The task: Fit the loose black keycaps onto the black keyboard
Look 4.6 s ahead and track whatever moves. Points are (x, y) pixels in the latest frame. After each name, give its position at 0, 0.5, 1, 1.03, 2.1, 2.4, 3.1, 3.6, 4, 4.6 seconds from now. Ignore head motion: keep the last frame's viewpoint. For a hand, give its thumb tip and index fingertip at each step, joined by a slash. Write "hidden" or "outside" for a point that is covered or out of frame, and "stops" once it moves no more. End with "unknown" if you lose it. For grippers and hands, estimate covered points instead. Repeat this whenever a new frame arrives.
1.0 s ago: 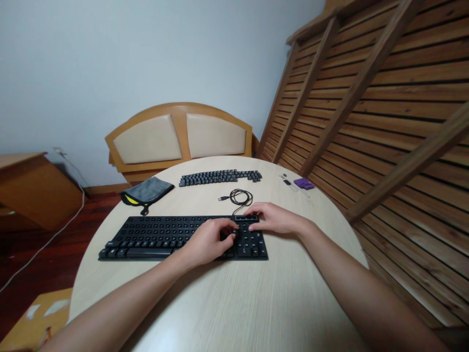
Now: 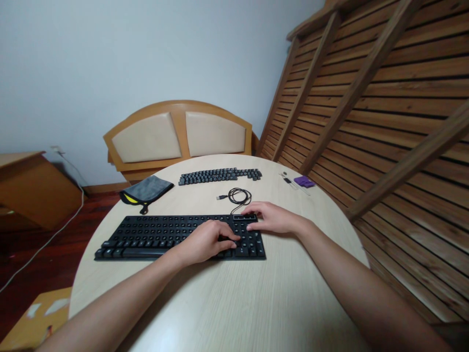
left hand: (238, 245)/(242, 244) (234, 244)/(242, 241) (234, 242)/(239, 240) (234, 242)/(239, 240) (236, 243)/(239, 245) (235, 244)/(237, 246) (236, 245)/(238, 245) (235, 245)/(235, 249) (236, 245)/(241, 239) (236, 246)/(243, 230)
right hand: (247, 230)/(239, 217) (247, 229)/(239, 217) (247, 229)/(239, 218) (247, 229)/(239, 217) (239, 244)/(227, 218) (238, 245)/(228, 219) (239, 244)/(226, 219) (244, 243)/(228, 220) (248, 204)/(245, 197) (255, 184)/(255, 178)

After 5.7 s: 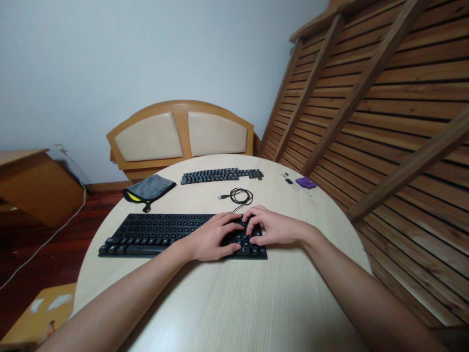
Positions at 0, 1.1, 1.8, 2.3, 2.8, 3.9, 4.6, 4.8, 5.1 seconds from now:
black keycap: (260, 178) (260, 178) (260, 178) (260, 178) (260, 178) (261, 192) (261, 203) (263, 205) (253, 219)
right hand: (252, 243)/(249, 239) (247, 244)/(248, 243) (244, 242)/(247, 244) (246, 239)/(249, 241) (259, 199)/(259, 192) (258, 201)/(258, 195) (263, 206)/(257, 203) (262, 207)/(259, 204) (254, 223)/(252, 224)

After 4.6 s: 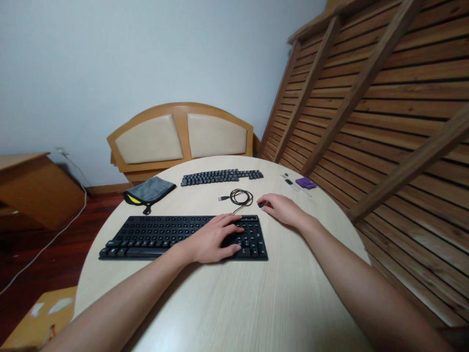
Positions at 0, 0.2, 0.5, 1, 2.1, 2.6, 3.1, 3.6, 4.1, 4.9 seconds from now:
black keyboard: (185, 237) (185, 237) (185, 237) (185, 237) (185, 237) (185, 237) (183, 237) (211, 235) (250, 227) (251, 225)
black keycap: (261, 204) (262, 206) (253, 220) (251, 237) (252, 241) (252, 241) (252, 242) (252, 242) hidden hidden
left hand: (239, 249)/(245, 232) (239, 249)/(245, 232) (239, 249)/(247, 234) (239, 249)/(246, 233) (239, 249)/(246, 234) (239, 249)/(246, 234) (238, 242)/(242, 226) (221, 224)/(223, 214) (206, 228)/(207, 211) (183, 189)/(185, 181)
right hand: (263, 207)/(257, 204) (262, 208)/(259, 205) (254, 224)/(252, 225) (253, 243)/(253, 243) (253, 247)/(253, 245) (250, 239)/(259, 243) (244, 222)/(238, 217) (266, 218)/(262, 217) (277, 202)/(276, 195) (242, 238)/(234, 211)

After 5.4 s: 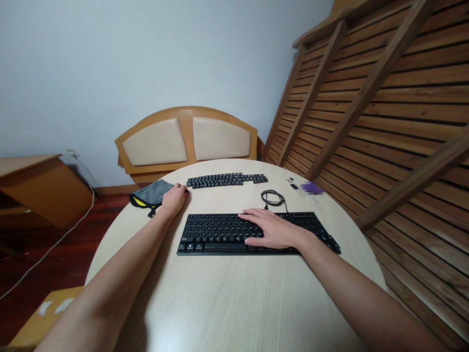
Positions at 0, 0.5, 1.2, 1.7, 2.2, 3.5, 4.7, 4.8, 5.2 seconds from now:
black keycap: (186, 191) (190, 212) (193, 216) (191, 222) (191, 224) (190, 225) (190, 225) hidden hidden
black keycap: hidden (187, 185) (187, 185) (187, 185) (187, 185) (188, 188) (197, 208) (199, 214) (197, 220)
left hand: (187, 192)/(187, 191) (194, 210)/(195, 210) (194, 218)/(195, 218) (190, 224)/(192, 225) (192, 225)/(194, 224) (191, 195)/(192, 191) (198, 209)/(200, 209) (200, 215)/(202, 214) (199, 222)/(200, 222)
right hand: (246, 244)/(238, 216) (248, 259)/(236, 218) unknown

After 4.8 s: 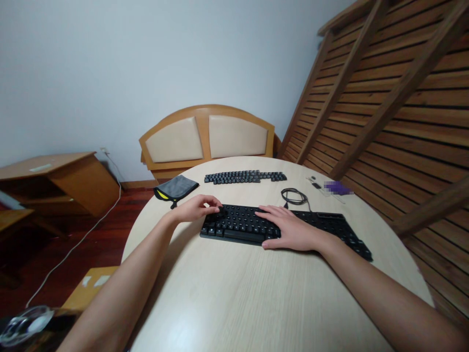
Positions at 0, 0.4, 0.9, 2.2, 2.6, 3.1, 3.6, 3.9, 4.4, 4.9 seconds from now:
black keycap: (221, 208) (219, 214) (218, 215) (218, 218) stops
left hand: (220, 210)/(221, 209) (218, 216)/(218, 216) (217, 218)/(218, 218) (217, 221)/(217, 221) (216, 221)/(217, 221) (217, 221)/(217, 221) (217, 221)/(217, 221) (218, 221)/(217, 221) (218, 222)/(217, 222) (214, 191)/(213, 188)

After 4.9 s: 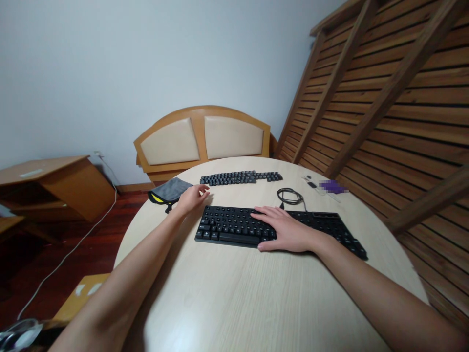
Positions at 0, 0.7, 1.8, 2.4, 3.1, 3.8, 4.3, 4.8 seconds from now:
black keycap: (202, 182) (206, 185) (218, 216) (217, 220) (218, 223) stops
left hand: (210, 193)/(209, 190) (208, 189)/(208, 187) (219, 218)/(221, 217) (218, 223)/(219, 221) (218, 225)/(221, 226) (221, 222)/(222, 223) (222, 223)/(221, 224) (219, 225)/(221, 223)

